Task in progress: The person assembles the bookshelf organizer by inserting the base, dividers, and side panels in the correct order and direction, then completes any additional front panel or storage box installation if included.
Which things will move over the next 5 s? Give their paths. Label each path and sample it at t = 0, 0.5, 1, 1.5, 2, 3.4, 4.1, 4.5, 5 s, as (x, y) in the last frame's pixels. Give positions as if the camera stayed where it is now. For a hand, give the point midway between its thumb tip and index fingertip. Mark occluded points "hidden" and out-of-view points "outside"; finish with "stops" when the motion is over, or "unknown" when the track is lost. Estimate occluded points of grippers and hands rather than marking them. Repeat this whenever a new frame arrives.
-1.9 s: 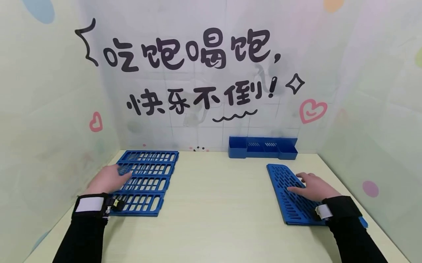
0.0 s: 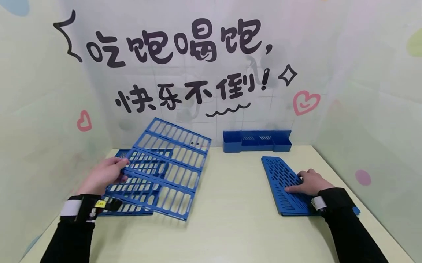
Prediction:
blue slotted base panel: (165, 167) (205, 188) (212, 192) (213, 193) hidden (215, 198) stops
blue L-shaped divider panel: (291, 186) (291, 186) (291, 186) (291, 184) (294, 181) (261, 141) stops
left hand: (122, 162) (165, 193) (183, 193) (188, 204) unknown
right hand: (287, 182) (287, 182) (290, 185) (293, 188) (296, 186) (262, 146) (264, 146) (267, 150) (268, 147)

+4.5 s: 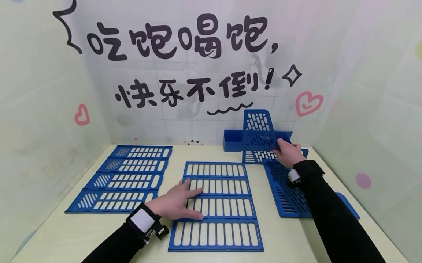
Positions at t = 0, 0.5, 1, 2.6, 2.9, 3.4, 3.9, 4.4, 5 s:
blue L-shaped divider panel: (264, 143) (264, 144) (261, 143) (230, 148) (221, 149) (208, 148) (206, 147) stops
left hand: (197, 201) (192, 200) (192, 200) (188, 199) stops
right hand: (269, 151) (270, 148) (264, 151) (238, 156) (228, 157) (214, 155) (211, 156) (231, 144) (286, 178)

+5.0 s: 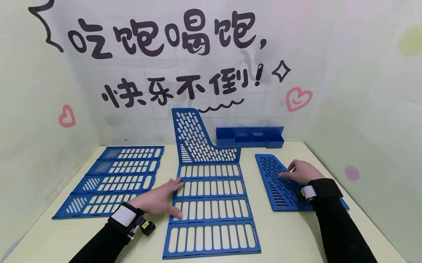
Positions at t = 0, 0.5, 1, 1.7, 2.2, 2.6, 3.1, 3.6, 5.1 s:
blue L-shaped divider panel: (284, 185) (283, 185) (285, 181) (263, 154) (262, 155) (264, 156) (261, 160) (255, 160) (225, 165)
right hand: (278, 173) (280, 183) (281, 178) (265, 154) (263, 155) (264, 157) (262, 158) (256, 159) (233, 167)

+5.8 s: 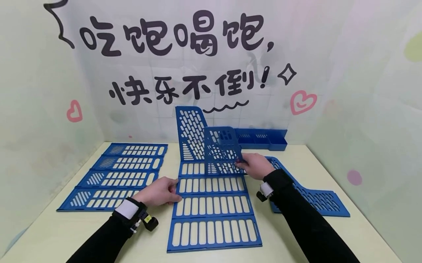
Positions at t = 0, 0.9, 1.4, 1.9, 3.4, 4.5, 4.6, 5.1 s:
blue L-shaped divider panel: (227, 156) (214, 155) (207, 155) (209, 154) (199, 153) stops
blue L-shaped divider panel: (297, 191) (297, 191) (297, 191) (297, 191) (297, 191) (288, 187) stops
left hand: (174, 196) (174, 194) (172, 194) (173, 188) (174, 185) (176, 190) stops

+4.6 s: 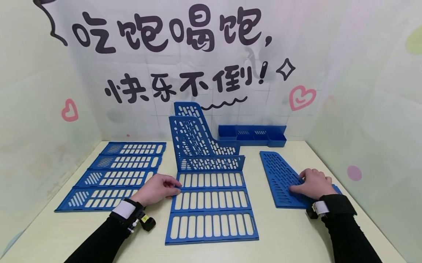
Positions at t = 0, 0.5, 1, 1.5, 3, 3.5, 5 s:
blue L-shaped divider panel: (289, 183) (290, 183) (291, 177) (290, 178) (274, 161) (273, 165) (227, 168)
right hand: (289, 183) (290, 181) (292, 177) (291, 172) (277, 161) (272, 169) (236, 178)

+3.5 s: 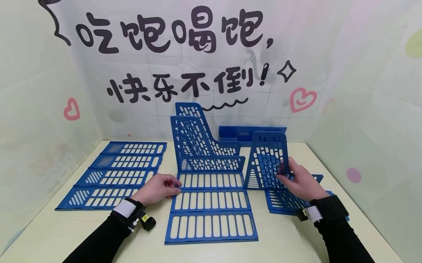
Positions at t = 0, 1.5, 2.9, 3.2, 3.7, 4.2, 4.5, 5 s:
blue L-shaped divider panel: (273, 167) (227, 169) (199, 171) (199, 170) (200, 162) stops
blue L-shaped divider panel: (287, 196) (287, 196) (287, 196) (287, 196) (287, 196) (288, 187) (291, 182) (292, 167)
left hand: (175, 187) (172, 190) (174, 195) (174, 197) (172, 197) (173, 193) (173, 193) (173, 197)
right hand: (272, 171) (236, 179) (213, 182) (213, 181) (274, 169) (285, 190) (288, 187) (285, 174)

